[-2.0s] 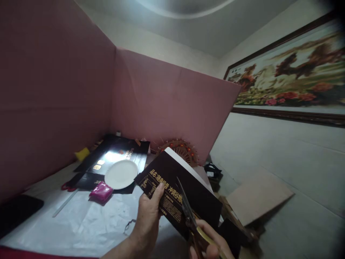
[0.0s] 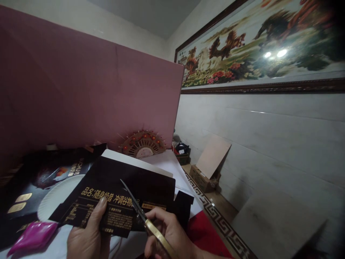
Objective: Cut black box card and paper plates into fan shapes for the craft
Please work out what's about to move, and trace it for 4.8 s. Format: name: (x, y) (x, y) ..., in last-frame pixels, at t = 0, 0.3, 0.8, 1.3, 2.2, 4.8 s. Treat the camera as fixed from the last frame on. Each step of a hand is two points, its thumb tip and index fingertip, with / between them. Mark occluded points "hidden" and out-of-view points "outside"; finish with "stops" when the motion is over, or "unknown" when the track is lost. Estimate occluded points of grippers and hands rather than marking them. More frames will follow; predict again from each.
black box card with gold lettering: (120, 194) (123, 193) (121, 187) (126, 191) (125, 193) (121, 250)
gold-handled scissors: (146, 222) (151, 214) (155, 205) (160, 208) (166, 213) (135, 244)
white paper plate: (61, 198) (61, 198) (61, 198) (61, 198) (61, 198) (50, 173)
left hand: (112, 203)/(107, 198) (112, 198)/(113, 198) (118, 183)/(112, 186) (124, 192)/(119, 183) (123, 193)/(118, 185) (50, 180)/(36, 179)
right hand: (141, 251)/(141, 225) (145, 238)/(147, 217) (154, 221)/(150, 203) (157, 228)/(154, 206) (167, 232)/(156, 206) outside/(143, 235)

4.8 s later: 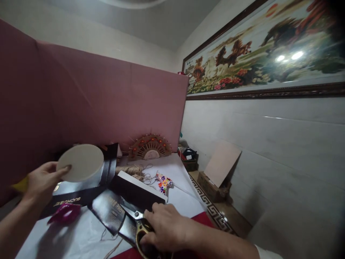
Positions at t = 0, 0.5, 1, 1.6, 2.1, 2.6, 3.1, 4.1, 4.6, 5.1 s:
gold-handled scissors: (140, 223) (153, 222) stops
white paper plate: (80, 163) (132, 187) (135, 183) (144, 182) (139, 200) (139, 199) (139, 210) (148, 188) (152, 189) (144, 213)
left hand: (80, 168)/(71, 166) (126, 185)/(125, 176) (135, 185)/(130, 184) (142, 194)/(136, 173) (140, 187)/(140, 175) (137, 184)/(138, 178) (132, 186)/(130, 183) (139, 205)/(141, 223) unknown
right hand: (139, 243)/(147, 223) (139, 178)/(139, 179) (143, 184)/(143, 186) (138, 178)/(138, 176) (137, 205)/(127, 193) (136, 199)/(133, 198) (137, 208)/(139, 211) (149, 182)/(145, 178) (152, 182)/(148, 180) (142, 209)/(135, 201)

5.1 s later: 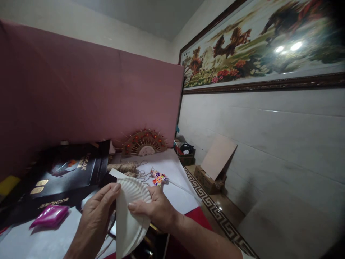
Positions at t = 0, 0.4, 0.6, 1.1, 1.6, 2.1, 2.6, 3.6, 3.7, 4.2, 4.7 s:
gold-handled scissors: (149, 234) (149, 234) (149, 234) (149, 234) (149, 234) (149, 234) (149, 234) (132, 221) (133, 220) (141, 209) (149, 211)
white paper plate: (132, 214) (132, 216) (130, 215) (126, 194) (120, 197) (119, 191) (123, 194) (115, 188) (114, 187) (91, 183) (86, 183)
left hand: (126, 189)/(121, 195) (121, 185)/(120, 189) (120, 186)/(119, 190) (119, 191)/(115, 200) (112, 190)/(106, 194) (106, 185)/(112, 183) (109, 195)/(110, 188) (113, 194)/(109, 192) (113, 195)/(107, 190) (91, 192)/(83, 191) (89, 190)/(82, 187)
right hand: (126, 212)/(121, 203) (125, 218)/(122, 208) (125, 212)/(124, 204) (122, 212)/(121, 200) (119, 214)/(120, 214) (138, 190)/(139, 207) (147, 180)/(148, 189) (146, 251)/(145, 226) (147, 244)/(144, 223) (149, 245)/(148, 217) (165, 238)/(157, 200)

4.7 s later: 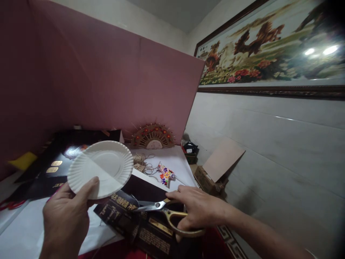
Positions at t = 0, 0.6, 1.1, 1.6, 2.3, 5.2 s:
gold-handled scissors: (163, 207) (147, 208) stops
white paper plate: (101, 170) (129, 180) (133, 190) (135, 199) (136, 179) (136, 185)
left hand: (104, 178)/(96, 174) (124, 182)/(119, 176) (130, 187)/(128, 180) unknown
right hand: (175, 235)/(165, 196) (140, 185)/(143, 175) (132, 199)/(139, 197) (136, 207)/(134, 202) (155, 188)/(152, 173) (143, 196)/(141, 187)

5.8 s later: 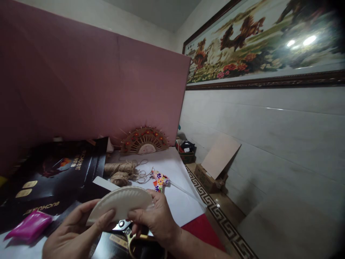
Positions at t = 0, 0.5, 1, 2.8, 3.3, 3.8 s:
white paper plate: (122, 204) (123, 204) (126, 200) (117, 210) (114, 204) (109, 202)
left hand: (110, 206)/(101, 201) (113, 207)/(103, 202) (115, 209)/(118, 222) unknown
right hand: (126, 216)/(132, 204) (128, 212)/(133, 205) (135, 205)/(136, 201) (129, 213)/(129, 209) (129, 214)/(134, 219) (138, 200)/(138, 221)

